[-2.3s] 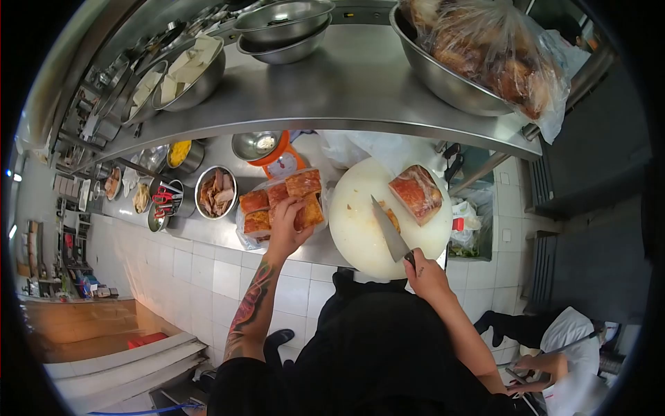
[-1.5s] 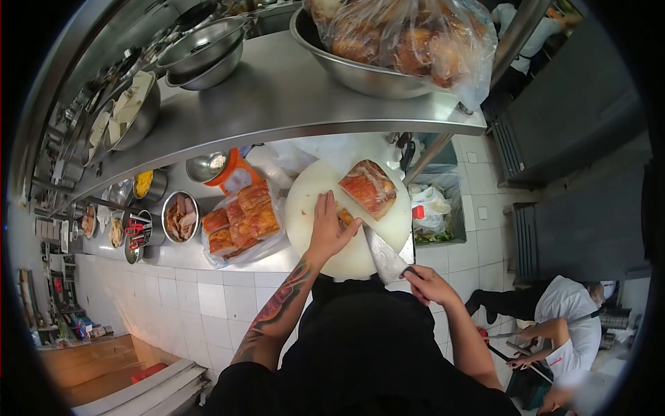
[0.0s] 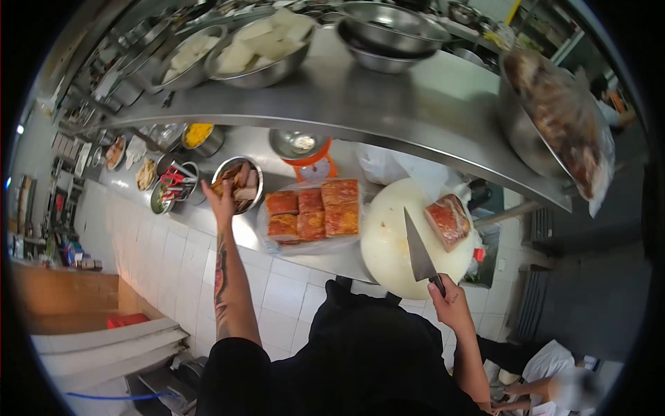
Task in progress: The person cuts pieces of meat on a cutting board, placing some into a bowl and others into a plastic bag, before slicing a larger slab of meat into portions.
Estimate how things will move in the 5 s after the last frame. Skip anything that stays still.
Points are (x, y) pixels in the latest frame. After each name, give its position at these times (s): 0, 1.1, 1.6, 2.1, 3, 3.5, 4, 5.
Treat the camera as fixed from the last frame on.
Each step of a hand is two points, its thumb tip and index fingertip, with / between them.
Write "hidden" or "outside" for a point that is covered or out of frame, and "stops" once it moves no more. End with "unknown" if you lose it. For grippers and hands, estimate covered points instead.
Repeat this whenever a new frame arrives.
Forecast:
black-handled kitchen knife: (421, 255) (474, 270) (456, 252) (449, 256) (433, 234) (434, 256) (445, 254) (446, 269)
roast pork belly slab: (448, 222) (434, 232) (422, 236) (430, 238) (424, 238) (420, 242) (419, 236) (417, 236)
left hand: (225, 178)/(203, 177) (435, 250)/(439, 212) (414, 242)/(404, 214) (420, 242)/(418, 221) (420, 252)/(422, 242) (423, 254)/(423, 235) (414, 257)/(429, 231) (402, 238)/(401, 235)
right hand: (429, 284)/(431, 276) (477, 295)/(478, 288) (466, 284)/(470, 269) (461, 286)/(465, 272) (445, 257)/(452, 257) (439, 277)/(446, 277) (451, 276)/(456, 272) (452, 293)/(452, 290)

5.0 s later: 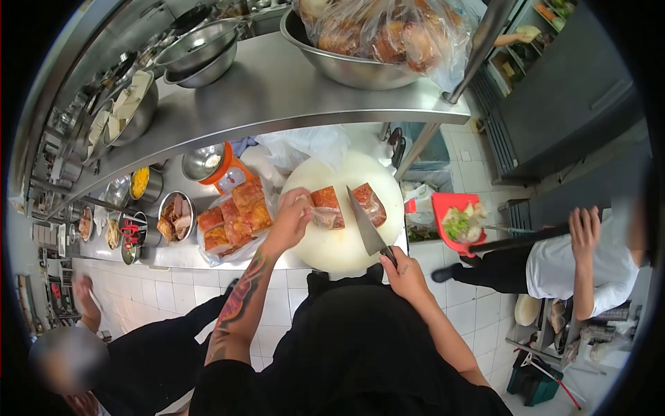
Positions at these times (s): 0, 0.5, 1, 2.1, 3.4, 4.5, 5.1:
black-handled kitchen knife: (369, 231) (361, 226) (397, 230) (441, 242) (418, 234) (428, 236) (457, 243)
roast pork belly slab: (326, 208) (328, 208) (323, 211) (323, 182) stops
roast pork belly portion: (370, 205) (370, 205) (370, 205) (370, 205) (369, 213) (365, 214) (397, 181)
clear plastic wrap piece: (372, 208) (372, 208) (372, 208) (372, 208) (371, 215) (357, 197) (427, 186)
left hand: (311, 215)/(307, 212) (320, 224)/(313, 200) (307, 227)/(304, 222) (303, 203)/(294, 190) (358, 215)/(379, 200) (356, 190)/(356, 190) (414, 164)/(416, 164)
right hand: (382, 254)/(386, 251) (378, 252)/(382, 246) (411, 259)/(414, 250) (452, 271)/(455, 261) (428, 264)/(430, 256) (435, 265)/(438, 258) (457, 271)/(457, 268)

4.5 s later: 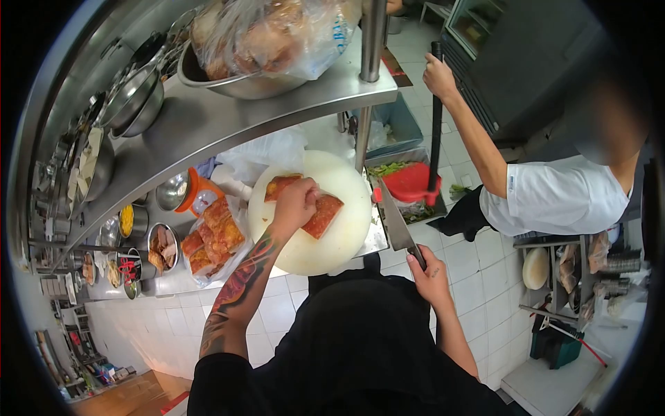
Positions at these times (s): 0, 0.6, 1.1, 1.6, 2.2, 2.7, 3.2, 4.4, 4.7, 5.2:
black-handled kitchen knife: (397, 224) (433, 224) (443, 223) (440, 214) (389, 216) (358, 211) (352, 215) (327, 234) (322, 233) (325, 248)
roast pork belly portion: (322, 214) (333, 179) (333, 179) (333, 179) (333, 204) (252, 224) hidden (246, 234) (259, 234) (279, 245)
clear plastic wrap piece: (315, 198) (379, 174) (382, 166) hidden hidden hidden hidden hidden hidden hidden
left hand: (314, 191)/(314, 191) (362, 153)/(366, 153) (379, 171)/(377, 153) (313, 182)/(306, 173) (331, 211)/(320, 190) (285, 225)/(273, 202) (183, 181)/(178, 173) (280, 244)/(266, 217) (271, 231)/(258, 220) (306, 252)/(289, 234)
right hand: (409, 253)/(413, 245) (437, 255)/(438, 251) (447, 253)/(447, 249) (445, 248)/(448, 240) (404, 245)/(406, 235) (374, 240)/(376, 230) (364, 245)/(370, 238) (351, 254)/(353, 239) (347, 256)/(345, 238) (356, 272)/(353, 251)

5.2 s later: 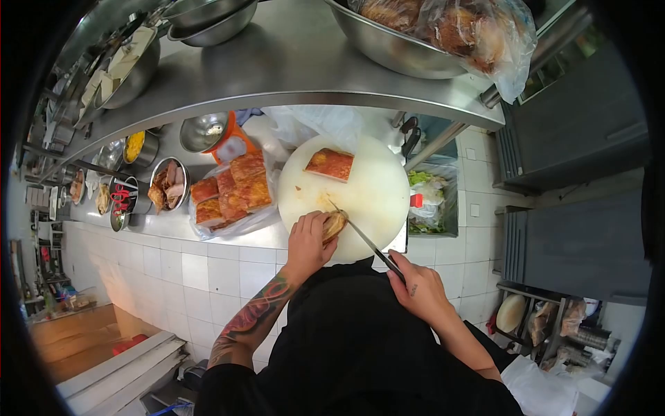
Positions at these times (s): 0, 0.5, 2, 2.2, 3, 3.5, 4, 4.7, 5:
black-handled kitchen knife: (366, 239) (369, 249) (351, 222) (353, 221) (352, 218) (355, 223) (355, 221) (349, 224) (352, 244)
roast pork belly portion: (332, 225) (334, 223) hidden hidden hidden (316, 219) (322, 218) (314, 213) (315, 213)
left hand: (336, 236)/(326, 212) (338, 233)/(328, 214) (214, 125)/(206, 117) (219, 124)/(211, 112) (221, 116)/(215, 106) (310, 225)/(327, 198) (309, 225)/(330, 196) (323, 220)/(302, 196) (321, 216)/(301, 197)
right hand: (391, 271)/(393, 250) (396, 282)/(399, 265) (372, 251)/(380, 242) (372, 250)/(379, 242) (367, 251)/(375, 242) (371, 248)/(378, 239) (373, 248)/(378, 239) (369, 253)/(373, 242) (365, 268)/(371, 253)

